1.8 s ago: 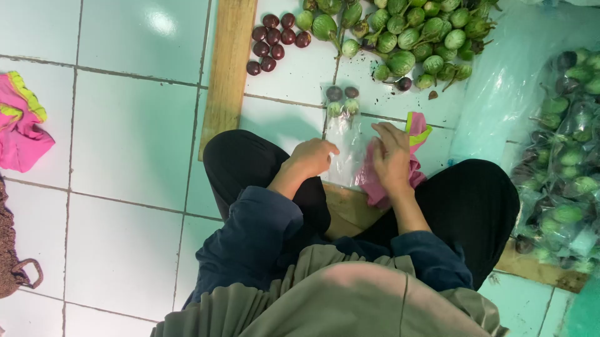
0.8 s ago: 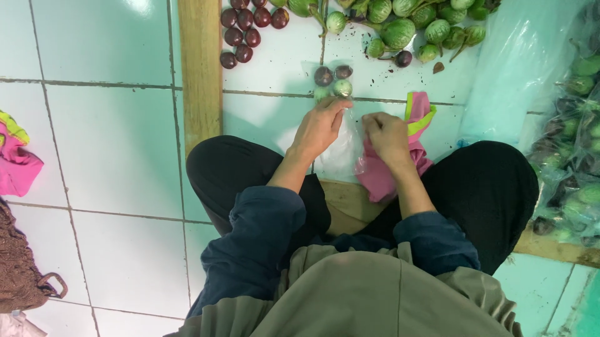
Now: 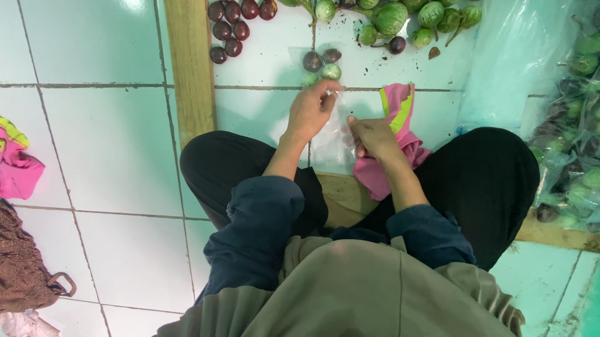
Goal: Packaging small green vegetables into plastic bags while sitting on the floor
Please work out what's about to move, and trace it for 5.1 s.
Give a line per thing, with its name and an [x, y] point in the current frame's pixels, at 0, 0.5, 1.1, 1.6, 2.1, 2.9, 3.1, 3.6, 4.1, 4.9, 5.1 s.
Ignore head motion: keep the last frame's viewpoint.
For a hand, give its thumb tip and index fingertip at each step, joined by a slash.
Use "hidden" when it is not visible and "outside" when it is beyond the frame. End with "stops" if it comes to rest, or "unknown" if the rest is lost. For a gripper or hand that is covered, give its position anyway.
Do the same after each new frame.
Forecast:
left hand: [335, 97]/[341, 90] [314, 103]/[306, 106] [317, 115]/[310, 114] [313, 107]/[305, 113] [330, 101]/[339, 96] [313, 151]/[315, 139] [316, 149]/[318, 143] [316, 160]/[322, 155] [321, 133]/[329, 108] [313, 154]/[317, 142] [312, 157]/[316, 152]
right hand: [349, 119]/[349, 139] [332, 134]/[344, 136] [340, 122]/[338, 122] [344, 125]/[356, 109] [347, 149]/[346, 126] [347, 137]/[342, 129] [351, 131]/[346, 120] [350, 132]/[346, 116] [343, 134]/[337, 113] [365, 155]/[356, 143] [369, 159]/[362, 141]

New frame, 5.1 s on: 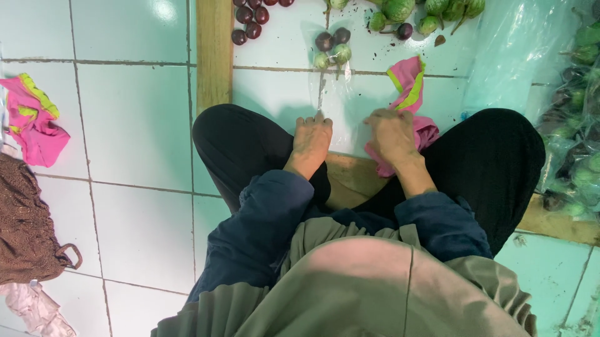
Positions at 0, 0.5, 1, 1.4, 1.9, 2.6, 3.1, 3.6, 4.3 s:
left hand: [318, 137]/[323, 132] [335, 133]/[355, 101] [329, 146]/[340, 118] [339, 134]/[339, 115] [322, 132]/[326, 105] [319, 129]/[319, 116] [313, 123]/[327, 110] [326, 122]/[328, 107] [325, 104]/[320, 95]
right hand: [374, 142]/[368, 124] [362, 130]/[355, 121] [356, 137]/[355, 127] [349, 112]/[343, 95] [353, 120]/[342, 96] [336, 148]/[334, 114] [346, 129]/[338, 118] [353, 103]/[344, 101] [356, 105]/[364, 94]

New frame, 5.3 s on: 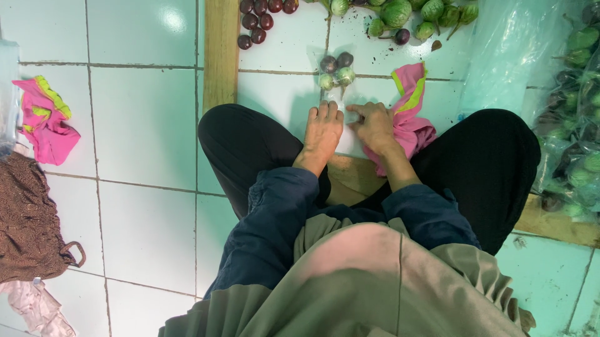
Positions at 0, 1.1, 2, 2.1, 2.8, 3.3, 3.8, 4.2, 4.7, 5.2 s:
left hand: [335, 115]/[336, 117] [318, 117]/[327, 109] [324, 120]/[320, 125] [324, 119]/[321, 122] [337, 121]/[344, 112] [326, 123]/[309, 117] [338, 115]/[340, 115] [331, 118]/[334, 121] [328, 119]/[326, 119] [322, 115]/[328, 116]
right hand: [352, 125]/[348, 110] [356, 121]/[348, 110] [354, 122]/[356, 120] [355, 120]/[358, 119] [356, 115]/[365, 117] [358, 116]/[366, 118] [358, 116]/[367, 119] [349, 122]/[355, 112] [355, 113]/[361, 116] [353, 116]/[352, 115]

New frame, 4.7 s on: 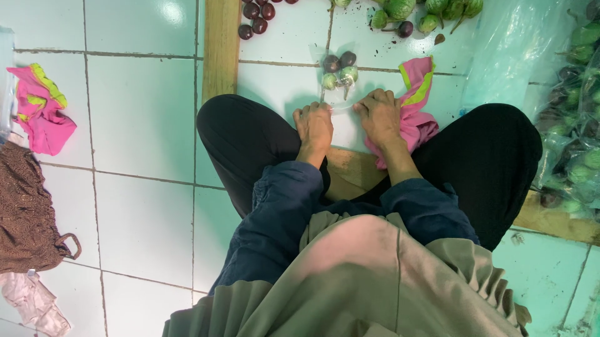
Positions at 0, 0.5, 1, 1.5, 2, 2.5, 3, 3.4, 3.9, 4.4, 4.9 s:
clear plastic bag with small vegetables: [339, 80] [338, 82] [337, 84] [340, 86] [339, 86] [357, 85] [478, 86] [585, 116] outside stops
left hand: [327, 112]/[326, 112] [322, 107]/[328, 108] [335, 113]/[331, 108] [332, 101]/[328, 109] [331, 99]/[329, 106] [345, 88]/[352, 95] [475, 84]/[488, 82] outside/[596, 93] outside outside outside
right hand: [356, 106]/[361, 109] [353, 108]/[352, 107] [347, 109]/[351, 107] [349, 101]/[355, 91] [346, 104]/[349, 106] [377, 83]/[379, 86] [550, 85]/[536, 84] outside outside outside outside

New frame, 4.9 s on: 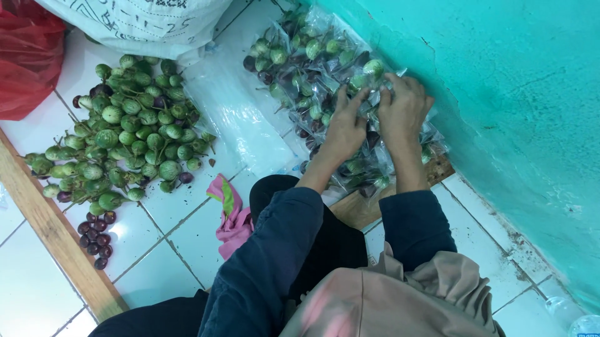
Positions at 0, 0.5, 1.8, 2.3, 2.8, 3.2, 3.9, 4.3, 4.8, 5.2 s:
clear plastic bag with small vegetables: [368, 79] [371, 82] [387, 103] stops
pink cloth with lime trim: [232, 217] [232, 217] [232, 217] [232, 217] [232, 217] [232, 217] [226, 232] [225, 240] [210, 259] [193, 268]
dark reddish-brown round seed: [105, 252] [105, 252] [105, 252] [105, 252] [105, 252] [105, 252] [105, 252] [123, 246] [147, 237] hidden
left hand: [363, 116]/[367, 85] [362, 121]/[365, 94] [250, 146]/[233, 154] [235, 152]/[229, 158] [216, 176]/[203, 172] [138, 251]/[134, 245] [112, 256]/[112, 253] [123, 243]/[119, 241] [146, 237]/[144, 229] [191, 263]/[199, 254]
right hand: [383, 87]/[386, 74] [394, 92]/[397, 77] [259, 158]/[260, 142] [247, 167]/[242, 148] [258, 162]/[257, 147] [232, 174]/[227, 166] [230, 253]/[210, 248] [226, 249]/[202, 239] [197, 249]/[196, 245] [197, 274]/[176, 266]

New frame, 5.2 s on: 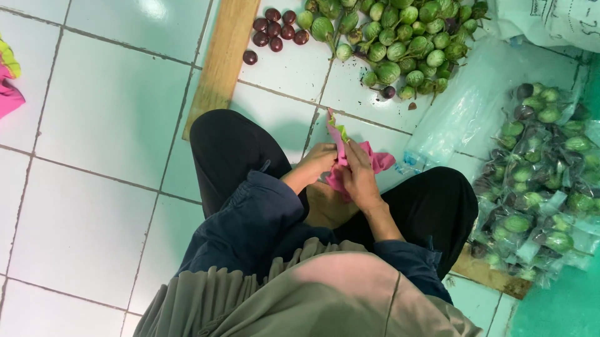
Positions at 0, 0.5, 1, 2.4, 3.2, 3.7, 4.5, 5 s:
pink cloth with lime trim: [349, 159] [349, 163] [344, 165] [344, 169] [340, 169] [344, 164] [345, 164] [348, 161]
left hand: [348, 154]/[349, 151] [353, 144]/[352, 145] [345, 145]/[349, 143] [347, 143]/[352, 146] [345, 146]/[352, 143] [352, 150]/[350, 143] [350, 147]/[355, 143] [353, 147]/[356, 139]
right hand: [339, 164]/[343, 144] [341, 162]/[353, 142] [347, 159]/[346, 145] [346, 155]/[356, 150] [350, 155]/[350, 136] [358, 152]/[351, 146] [354, 149]/[358, 150] [358, 149]/[364, 152]

